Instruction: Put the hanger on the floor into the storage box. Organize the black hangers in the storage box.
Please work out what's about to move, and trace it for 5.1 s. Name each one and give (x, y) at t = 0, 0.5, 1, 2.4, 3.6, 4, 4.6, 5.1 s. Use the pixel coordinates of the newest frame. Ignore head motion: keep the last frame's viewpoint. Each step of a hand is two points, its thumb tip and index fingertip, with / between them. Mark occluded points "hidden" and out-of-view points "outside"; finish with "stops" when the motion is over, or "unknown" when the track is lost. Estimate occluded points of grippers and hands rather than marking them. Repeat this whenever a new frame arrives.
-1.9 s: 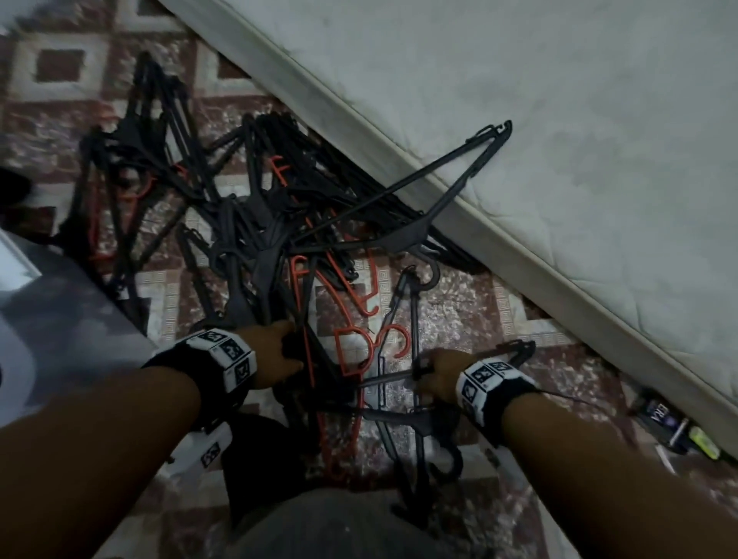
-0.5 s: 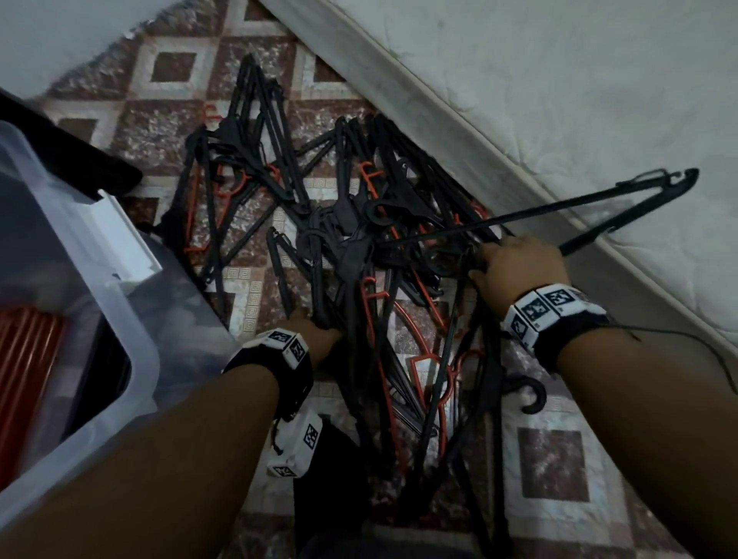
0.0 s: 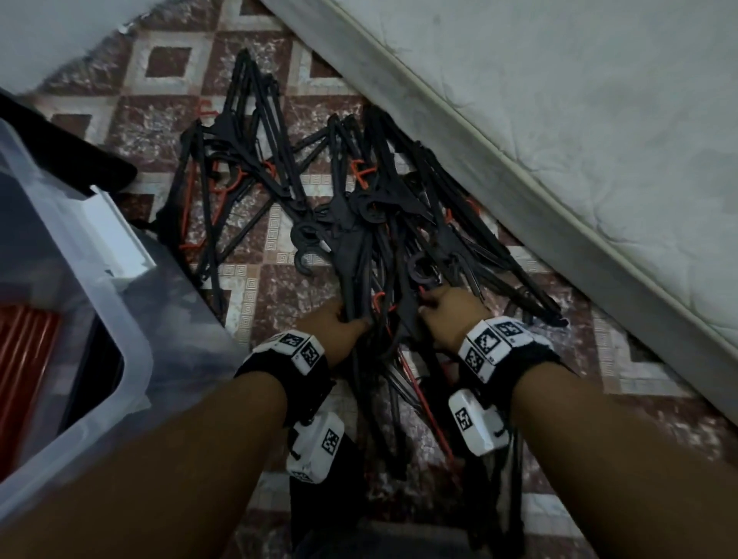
bunch of black hangers: (352, 259) (352, 268) (369, 270) (338, 204) hidden hidden outside outside
left hand: (373, 318)/(362, 313) (346, 326)/(340, 350) (350, 299)/(363, 318) (314, 171)/(392, 191) unknown
right hand: (423, 310)/(425, 309) (421, 325)/(457, 312) (395, 306)/(428, 301) (340, 196)/(349, 149) unknown

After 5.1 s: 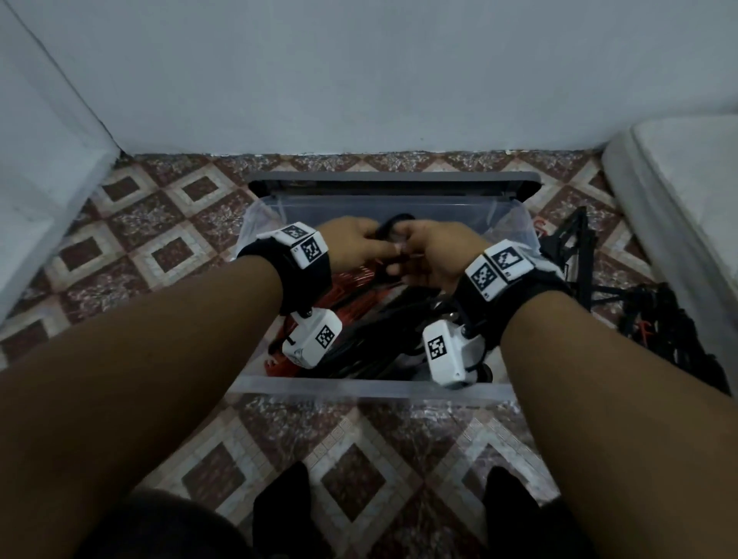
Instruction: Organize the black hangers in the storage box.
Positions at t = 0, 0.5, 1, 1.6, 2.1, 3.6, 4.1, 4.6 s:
bunch of black hangers: (381, 334) (381, 334) (381, 334) (381, 334) (381, 334) (497, 230) (495, 228) (516, 217)
black plastic hanger: (390, 248) (432, 243) (469, 227) (501, 199) (519, 187) hidden hidden hidden
left hand: (403, 247)/(393, 252) (446, 211)/(427, 225) (457, 191)/(432, 195) (407, 357)/(392, 332) (383, 267)/(366, 266) (402, 338)/(384, 324) (397, 352)/(391, 338) (389, 235)/(385, 235)
right hand: (403, 251)/(382, 233) (463, 210)/(458, 203) (513, 164)/(503, 165) (533, 139)/(530, 141) (562, 118)/(554, 113) (523, 162)/(512, 142) (532, 154)/(520, 139) (540, 156)/(530, 130)

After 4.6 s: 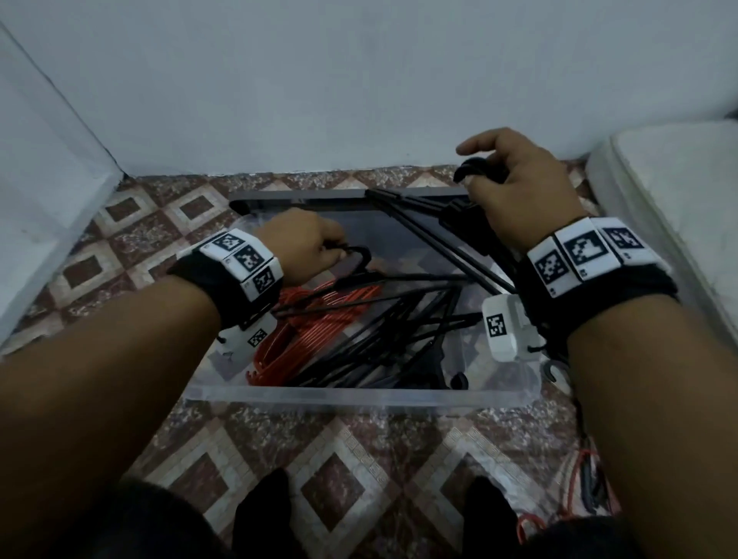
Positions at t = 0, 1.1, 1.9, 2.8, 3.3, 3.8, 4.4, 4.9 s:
bunch of black hangers: (467, 231) (411, 280) (442, 270) (462, 235) (456, 251) (424, 286) (411, 284) (447, 270)
black plastic hanger: (360, 286) (388, 286) hidden hidden hidden hidden hidden hidden
black plastic hanger: hidden hidden hidden hidden (368, 312) (392, 271) (395, 273) hidden
left hand: (344, 250)/(343, 250) (406, 238)/(405, 203) (376, 258)/(369, 258) (368, 349)/(361, 339) (368, 272)/(365, 266) (400, 242)/(397, 226) (408, 236)/(396, 226) (381, 326)/(368, 319)
right hand: (470, 175)/(459, 151) (414, 225)/(396, 196) (442, 204)/(428, 177) (462, 180)/(464, 151) (461, 200)/(454, 172) (417, 235)/(404, 218) (414, 248)/(395, 213) (455, 219)/(438, 193)

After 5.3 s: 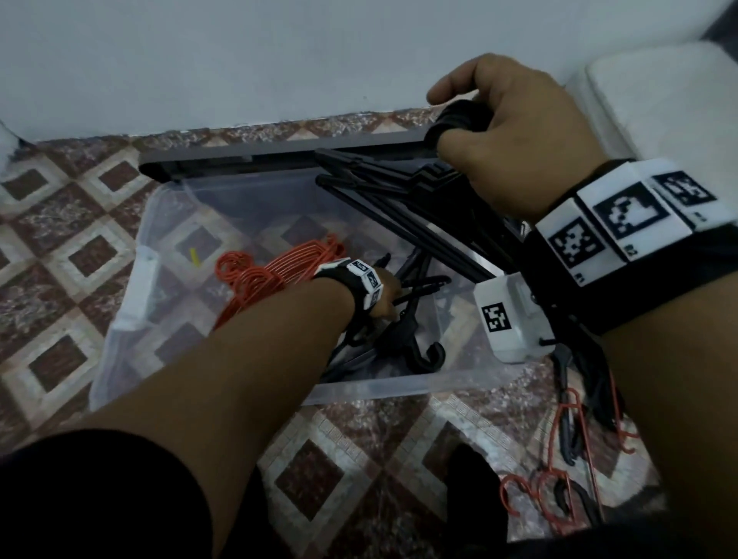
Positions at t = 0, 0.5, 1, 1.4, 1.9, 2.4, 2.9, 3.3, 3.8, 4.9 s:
bunch of black hangers: (450, 207) (480, 197) (450, 196) (430, 193) (409, 232) (409, 221) (404, 227) (400, 227) (427, 234) (466, 213)
black plastic hanger: (398, 294) (324, 266) (304, 217) (326, 203) (363, 265) (386, 266) (381, 272) hidden hidden hidden
black plastic hanger: hidden hidden hidden hidden hidden hidden hidden hidden (328, 333) (359, 305)
left hand: (401, 322)/(394, 301) (335, 252)/(326, 249) (206, 182)/(246, 190) (213, 163)/(242, 172) (308, 251)/(273, 276) (319, 220)/(294, 166) (294, 204)/(299, 178) (314, 229)/(311, 171) (329, 241)/(311, 196) (351, 352)/(330, 344)
right hand: (454, 127)/(438, 96) (493, 107)/(480, 72) (455, 134)/(444, 108) (423, 138)/(427, 98) (394, 167)/(393, 132) (390, 146)/(389, 124) (382, 147)/(384, 120) (403, 157)/(374, 112) (440, 158)/(427, 113) (462, 141)/(455, 104)

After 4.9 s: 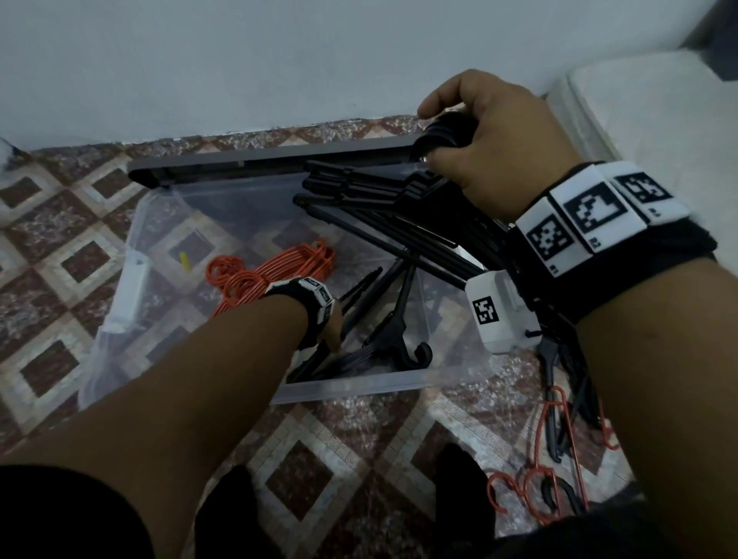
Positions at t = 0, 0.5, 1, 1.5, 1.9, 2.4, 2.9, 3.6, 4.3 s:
bunch of black hangers: (438, 213) (434, 205) (406, 241) (353, 272) (328, 275) (334, 250) (344, 242) (318, 182) (290, 174)
black plastic hanger: (346, 305) (281, 254) (294, 319) (279, 315) hidden hidden hidden hidden hidden
left hand: (338, 352)/(318, 345) (297, 196)/(294, 195) (292, 192)/(284, 218) (305, 228)/(305, 210) (299, 216)/(291, 199) (293, 284)/(285, 189) (269, 248)/(272, 218) (256, 206)/(244, 98) (242, 179)/(244, 181)
right hand: (431, 145)/(424, 110) (436, 136)/(433, 97) (397, 170)/(391, 131) (318, 203)/(313, 172) (299, 209)/(292, 172) (342, 178)/(301, 149) (383, 186)/(338, 145) (444, 130)/(443, 133) (394, 149)/(374, 159)

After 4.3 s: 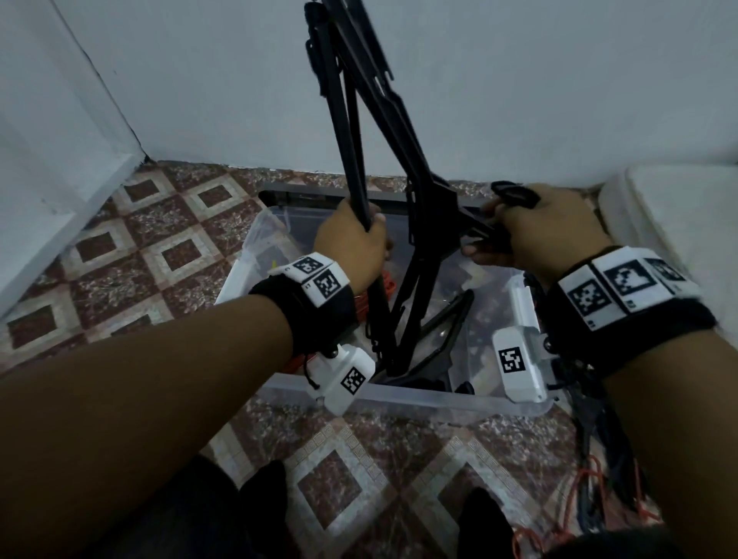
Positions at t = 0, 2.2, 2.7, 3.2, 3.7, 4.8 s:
bunch of black hangers: (415, 213) (439, 307) (435, 331) (432, 350) (423, 352) (425, 353)
right hand: (500, 208)/(485, 213) (447, 279)/(456, 281) unknown

